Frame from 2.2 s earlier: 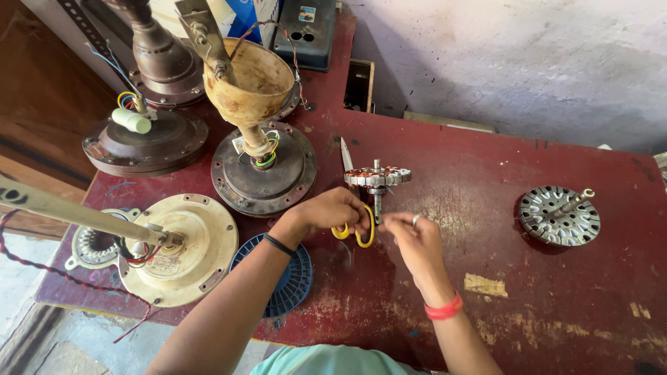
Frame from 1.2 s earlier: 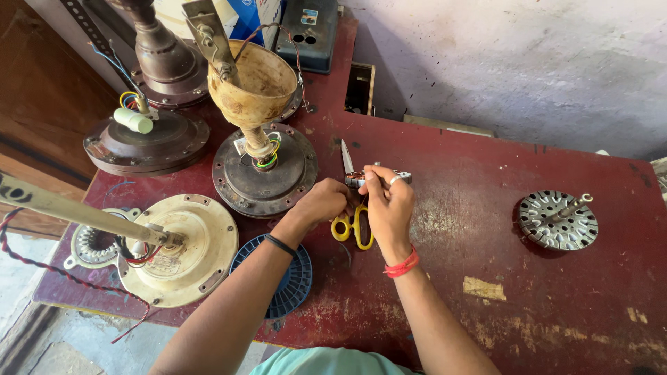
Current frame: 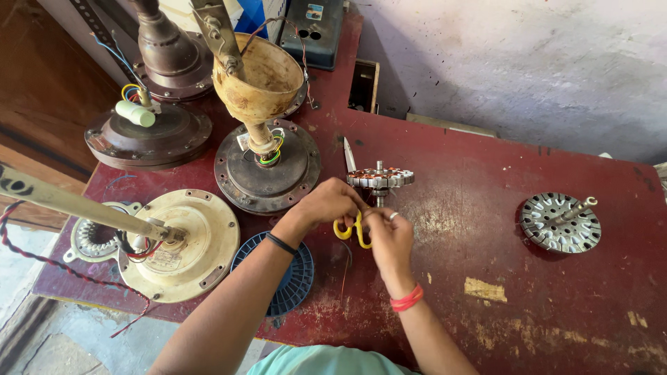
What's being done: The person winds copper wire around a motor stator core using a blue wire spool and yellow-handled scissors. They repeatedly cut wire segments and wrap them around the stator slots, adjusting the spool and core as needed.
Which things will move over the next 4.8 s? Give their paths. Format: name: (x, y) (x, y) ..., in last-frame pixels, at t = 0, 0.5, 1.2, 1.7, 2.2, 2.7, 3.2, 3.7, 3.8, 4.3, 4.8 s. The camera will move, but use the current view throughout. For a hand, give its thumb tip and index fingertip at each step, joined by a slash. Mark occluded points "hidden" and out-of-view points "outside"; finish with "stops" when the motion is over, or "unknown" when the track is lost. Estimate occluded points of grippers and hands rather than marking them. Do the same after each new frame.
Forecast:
blue wire spool: (276, 275) (276, 275) (276, 275) (276, 275) (292, 291) (281, 240) (278, 288) stops
thin copper wire strand: (349, 250) (366, 209) (353, 275) (346, 264) (339, 252) (329, 252) hidden hidden hidden hidden hidden
left hand: (354, 209)/(362, 210) (353, 234)/(358, 230) (356, 198)/(358, 196) (279, 331)/(294, 259) (277, 336)/(300, 248) (298, 286)/(302, 214) (311, 315)/(293, 286) (375, 201)/(370, 202) (373, 197)/(370, 198) (370, 184)/(369, 182) (339, 189)/(341, 189)
right hand: (368, 212)/(364, 209) (375, 204)/(371, 203) (371, 285)/(374, 267) (295, 345)/(297, 319) (356, 250)/(350, 251) (337, 252)/(333, 252) (365, 223)/(369, 213) (395, 196)/(385, 175) (396, 198)/(387, 176) (395, 200)/(385, 175) (391, 199)/(385, 175)

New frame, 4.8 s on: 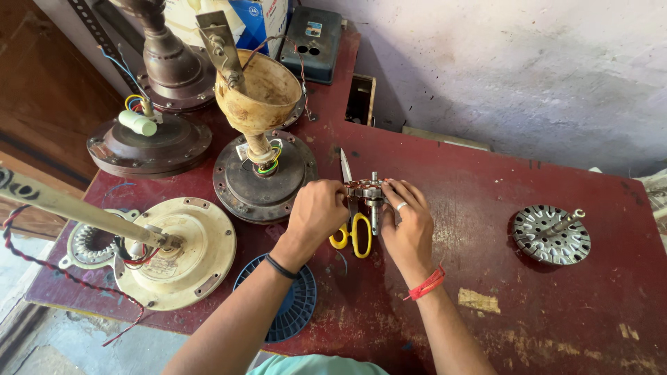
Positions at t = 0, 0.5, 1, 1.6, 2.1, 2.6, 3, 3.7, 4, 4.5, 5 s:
thin copper wire strand: hidden hidden (365, 204) (363, 268) (356, 255) (362, 273) (354, 256) (354, 273) (354, 268) (357, 271) (338, 275)
left hand: (339, 197)/(341, 196) (360, 237)/(362, 238) (356, 195)/(355, 187) (368, 196)/(374, 186) (363, 199)/(368, 183) (363, 197)/(369, 184) (357, 197)/(371, 179) (351, 185)/(356, 180) (359, 187)/(359, 185) (350, 193)/(346, 188) (359, 242)/(362, 244)
right hand: (389, 207)/(384, 184) (384, 214)/(384, 207) (379, 205)/(369, 204) (366, 284)/(361, 294) (377, 213)/(371, 212) (358, 309)/(354, 312) (368, 219)/(364, 219) (360, 234)/(351, 227) (360, 226)/(355, 214) (363, 234)/(357, 223) (377, 207)/(370, 203)

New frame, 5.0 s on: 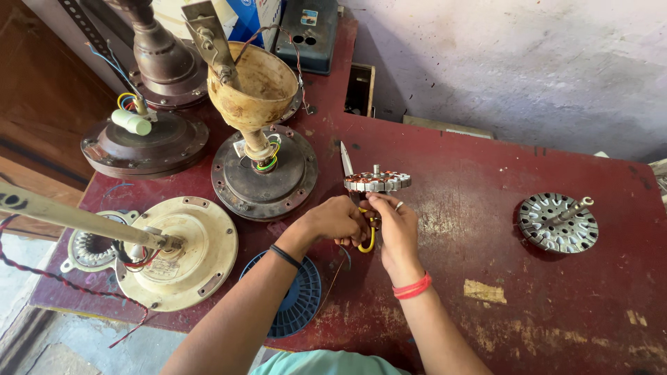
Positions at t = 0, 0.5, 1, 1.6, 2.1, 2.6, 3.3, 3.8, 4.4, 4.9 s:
thin copper wire strand: (338, 271) (369, 241) (364, 266) (366, 258) (350, 211) (349, 259) (367, 216) (418, 258) (381, 197) (371, 185)
left hand: (358, 237)/(361, 238) (364, 197)/(365, 185) (361, 193)/(366, 178) (362, 193)/(363, 178) (341, 175)/(346, 176) (348, 190)/(350, 188) (360, 214)/(360, 211) (388, 264)/(394, 269) (374, 193)/(378, 205) (372, 204)/(374, 212)
right hand: (375, 201)/(368, 197) (378, 258)/(371, 258) (382, 235)/(381, 228) (383, 195)/(380, 197) (350, 214)/(346, 214) (347, 222)/(343, 213) (374, 203)/(368, 202) (443, 242)/(439, 237) (395, 206)/(391, 196) (377, 191)/(373, 186)

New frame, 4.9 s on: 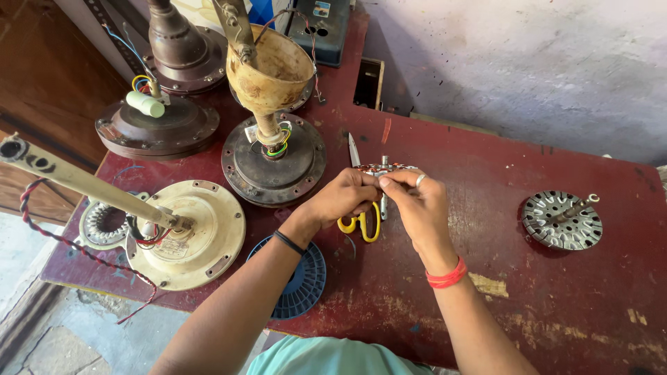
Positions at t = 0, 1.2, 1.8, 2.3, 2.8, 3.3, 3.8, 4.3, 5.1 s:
motor stator with copper windings: (386, 171) (382, 175) (396, 177) (391, 177) (388, 179) (392, 178) (396, 179) (396, 180) (388, 166)
thin copper wire strand: (379, 175) (352, 171) (371, 194) (335, 158) (322, 142) (341, 122) (341, 116) stops
left hand: (379, 195)/(381, 203) (340, 171)/(352, 171) (380, 208)/(376, 220) (357, 184)/(349, 198) (351, 171)/(355, 180) (369, 237)/(361, 243) (373, 183)/(375, 167) (377, 192)/(378, 179) (381, 166)/(373, 159)
right hand: (385, 181)/(381, 177) (382, 181)/(381, 167) (413, 186)/(413, 178) (408, 185)/(409, 177) (400, 182)/(400, 176) (373, 192)/(374, 190) (393, 198)/(389, 203) (388, 201)/(384, 205) (405, 175)/(398, 178)

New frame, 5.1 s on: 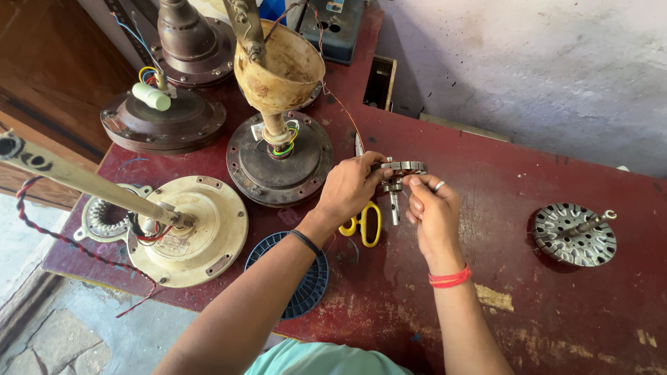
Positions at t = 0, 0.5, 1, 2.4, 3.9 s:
motor stator with copper windings: (396, 171) (397, 174) (395, 182) stops
left hand: (389, 170)/(381, 162) (392, 173)/(383, 164) (397, 185)/(386, 172) (391, 193)/(392, 180) (383, 195)/(383, 183)
right hand: (414, 181)/(406, 183) (395, 194)/(390, 194) (409, 186)/(402, 188) (420, 153)/(418, 163) (443, 131)/(437, 140)

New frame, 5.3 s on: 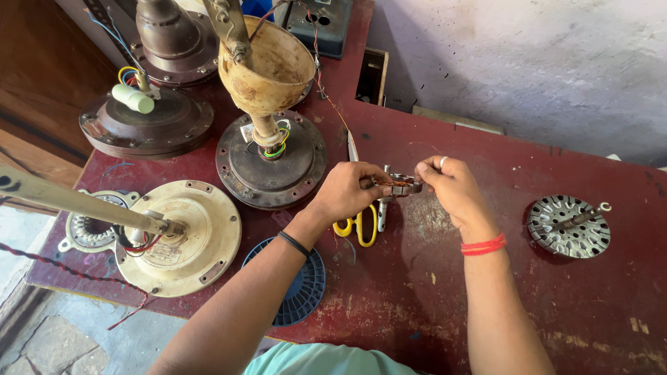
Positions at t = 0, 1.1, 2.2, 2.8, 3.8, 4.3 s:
thin copper wire strand: (417, 151) (401, 175) (396, 178) (406, 180) (404, 188) (379, 217)
right hand: (420, 167)/(416, 174) (407, 174)/(406, 165) (403, 174)/(401, 179) (412, 176)/(399, 162) (415, 194)/(411, 199) (374, 228)/(374, 232)

